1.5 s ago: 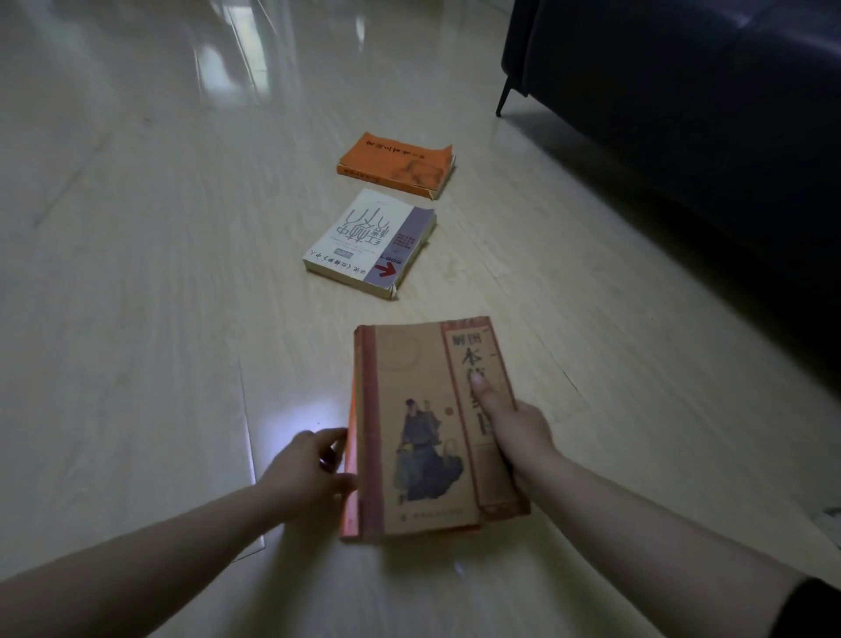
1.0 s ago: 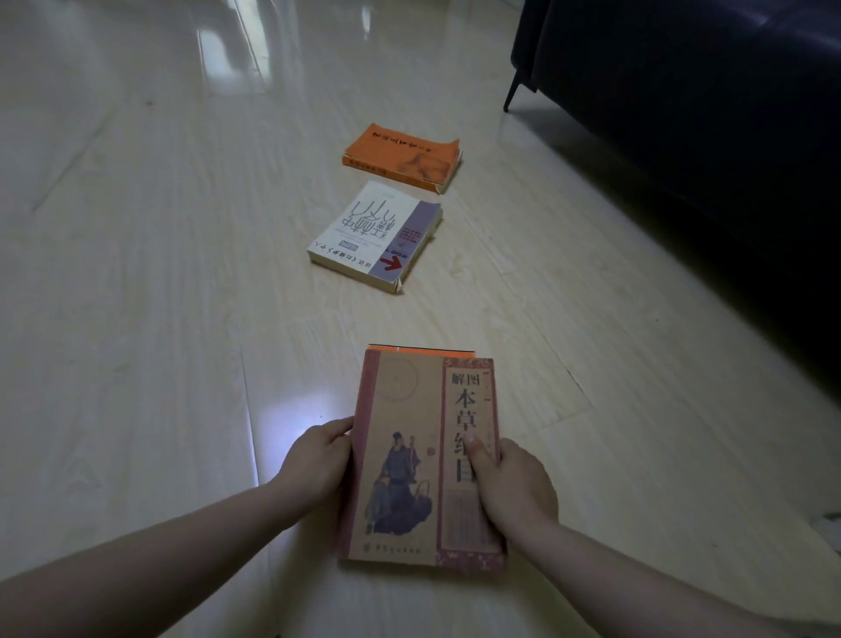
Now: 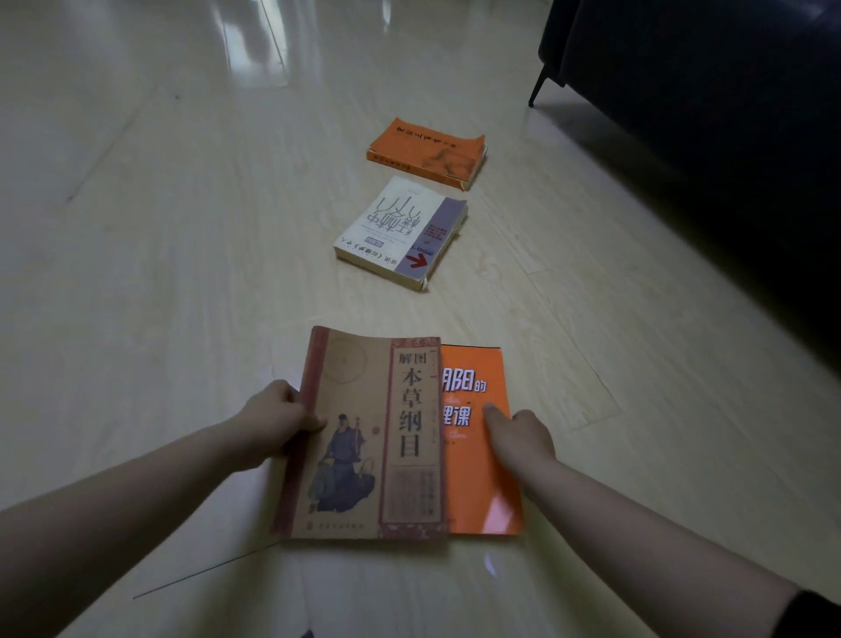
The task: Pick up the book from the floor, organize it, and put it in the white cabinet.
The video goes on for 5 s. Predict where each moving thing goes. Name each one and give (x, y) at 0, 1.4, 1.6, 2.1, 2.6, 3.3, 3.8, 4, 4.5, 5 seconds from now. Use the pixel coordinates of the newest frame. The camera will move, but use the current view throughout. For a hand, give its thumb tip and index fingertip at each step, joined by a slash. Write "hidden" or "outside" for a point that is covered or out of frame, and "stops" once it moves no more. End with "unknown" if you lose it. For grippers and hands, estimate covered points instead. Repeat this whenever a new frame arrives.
brown book with robed figure: (368, 434) (378, 457) (375, 460) (470, 259) (480, 296) hidden hidden hidden hidden hidden
glossy orange book with white title: (470, 441) (458, 449) (451, 450) (470, 375) (474, 381) (478, 391) (832, 491) outside hidden hidden
left hand: (323, 420)/(308, 411) (417, 420)/(406, 434) (419, 437)/(405, 427) (430, 388)/(410, 343) (452, 399)/(425, 341) (453, 389)/(437, 356) (784, 442)/(725, 425) outside unknown
right hand: (486, 402)/(505, 426) (489, 407)/(482, 427) (482, 406)/(488, 419) (515, 359)/(522, 334) (483, 411)/(523, 351) (519, 385)/(528, 378) outside outside unknown

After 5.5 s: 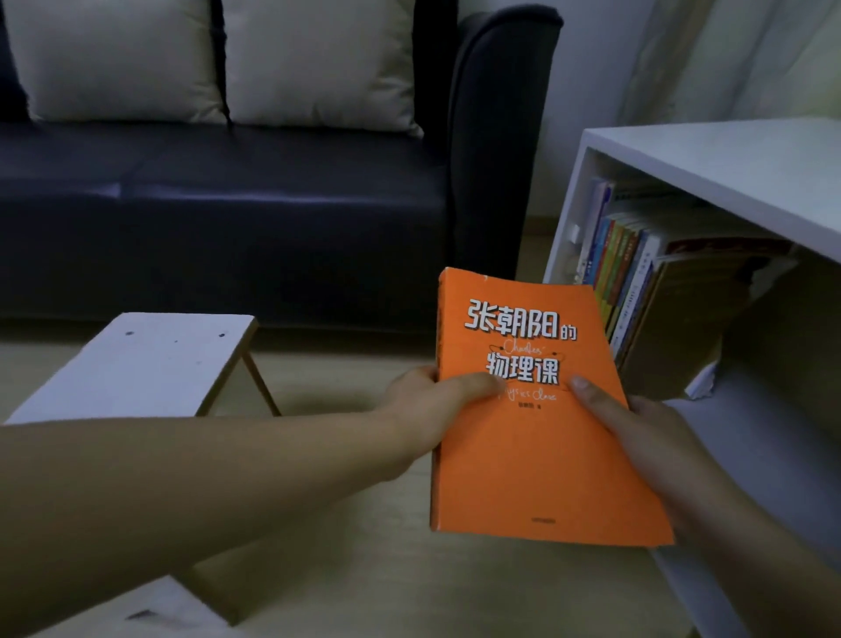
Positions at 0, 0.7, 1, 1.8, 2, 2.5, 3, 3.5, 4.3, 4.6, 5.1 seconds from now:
brown book with robed figure: hidden (504, 433) (653, 307) (653, 336) (641, 339) (655, 333) (647, 318) (647, 321) (635, 319) stops
glossy orange book with white title: (536, 401) (604, 425) (651, 410) (689, 410) (694, 412) (716, 386) (702, 355) (699, 349) stops
left hand: (505, 379)/(477, 375) (590, 416)/(559, 391) (623, 430)/(601, 386) (634, 431)/(632, 386) (638, 431)/(636, 383) (672, 410)/(662, 366) (667, 379)/(647, 350) (659, 369)/(642, 303) (654, 357)/(622, 323) (635, 356)/(610, 328) (570, 371)/(555, 355)
right hand: (570, 376)/(567, 390) (623, 419)/(641, 416) (664, 431)/(719, 409) (662, 466)/(693, 494) (625, 473)/(660, 488) (637, 453)/(684, 447) (634, 419)/(691, 405) (642, 416)/(700, 401) (656, 401)/(697, 407) (653, 409)/(688, 424) (633, 412)/(638, 400)

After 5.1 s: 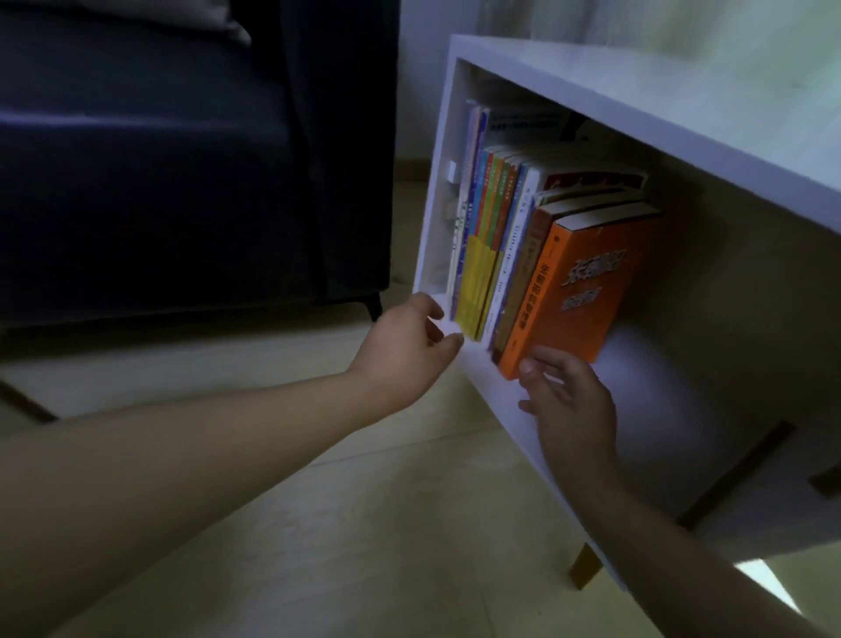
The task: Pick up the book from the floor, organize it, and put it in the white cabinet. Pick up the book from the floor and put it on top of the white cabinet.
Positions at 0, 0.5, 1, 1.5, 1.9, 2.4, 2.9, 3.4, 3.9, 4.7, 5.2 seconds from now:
left hand: (460, 330)/(441, 314) (153, 366)/(148, 330) outside unknown
right hand: (526, 364)/(528, 351) (246, 327)/(248, 304) outside unknown

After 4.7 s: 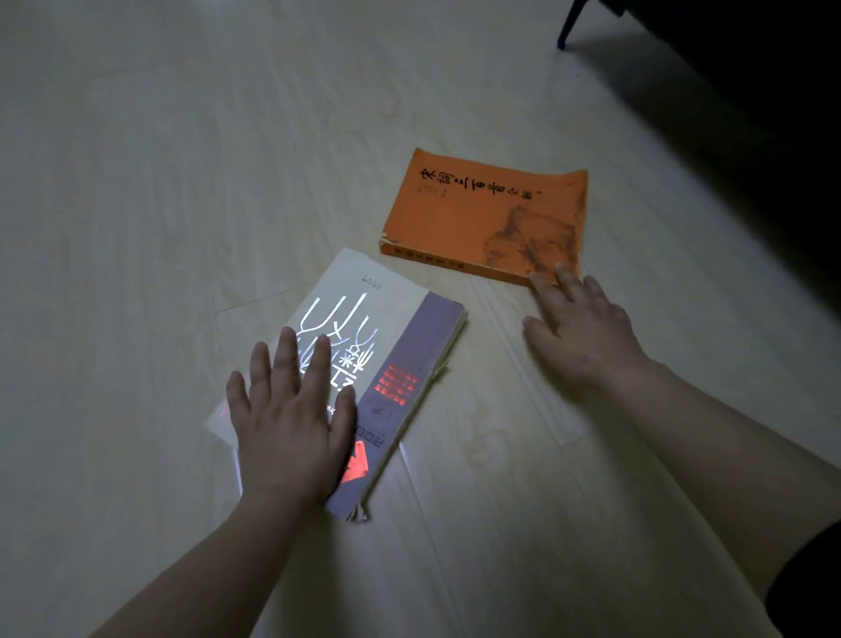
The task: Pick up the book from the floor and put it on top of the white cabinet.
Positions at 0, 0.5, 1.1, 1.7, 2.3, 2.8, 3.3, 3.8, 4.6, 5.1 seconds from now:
white and purple book with red arrow: (342, 375) (360, 368) (390, 497) outside outside outside outside outside outside outside
worn orange book with black calligraphy: (488, 218) (587, 300) (647, 501) outside outside outside outside outside outside hidden
left hand: (343, 388)/(319, 344) (359, 398)/(340, 345) (404, 590)/(376, 483) outside outside outside outside outside outside unknown
right hand: (526, 314)/(535, 268) (576, 446)/(610, 379) outside/(640, 622) outside outside outside outside outside outside unknown

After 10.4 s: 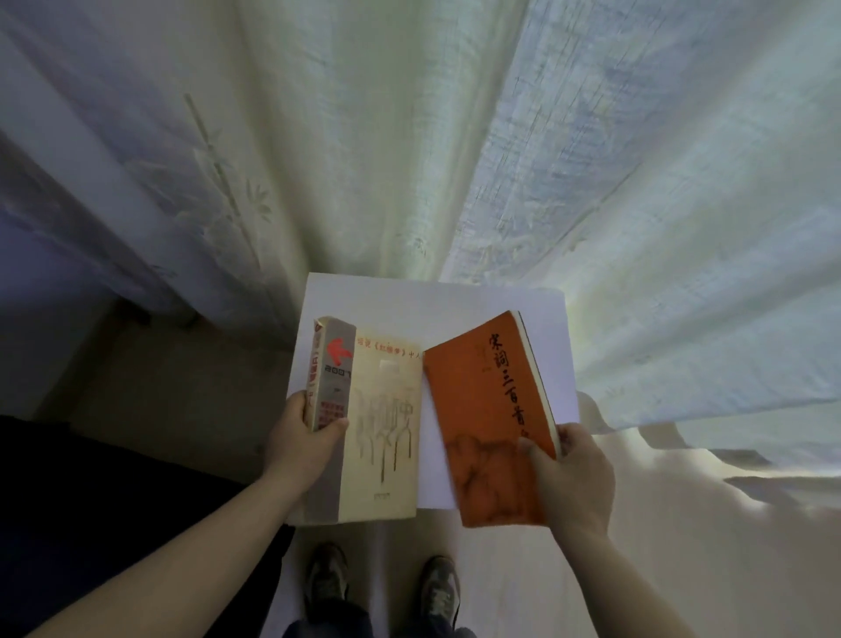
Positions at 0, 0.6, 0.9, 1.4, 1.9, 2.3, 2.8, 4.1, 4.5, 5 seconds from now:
white and purple book with red arrow: (365, 424) (383, 402) (365, 467) stops
worn orange book with black calligraphy: (491, 421) (488, 431) (488, 435) (488, 435) (488, 435) (488, 435) (485, 474) (419, 505) (426, 504) (492, 487)
left hand: (345, 413)/(329, 397) (364, 393)/(345, 377) (381, 496)/(364, 456) (400, 575)/(402, 542) (451, 529)/(452, 485) (452, 547)/(458, 501) (449, 611)/(447, 550) (347, 533)/(355, 512) (369, 530)/(374, 517) (420, 524)/(417, 489)
right hand: (525, 435)/(542, 439) (513, 435)/(532, 444) (511, 518)/(547, 492) (532, 552)/(557, 520) (530, 512)/(519, 510) (527, 540)/(519, 537) (530, 541)/(523, 536) (383, 611)/(391, 599) (430, 592)/(430, 585) (568, 576)/(561, 542)

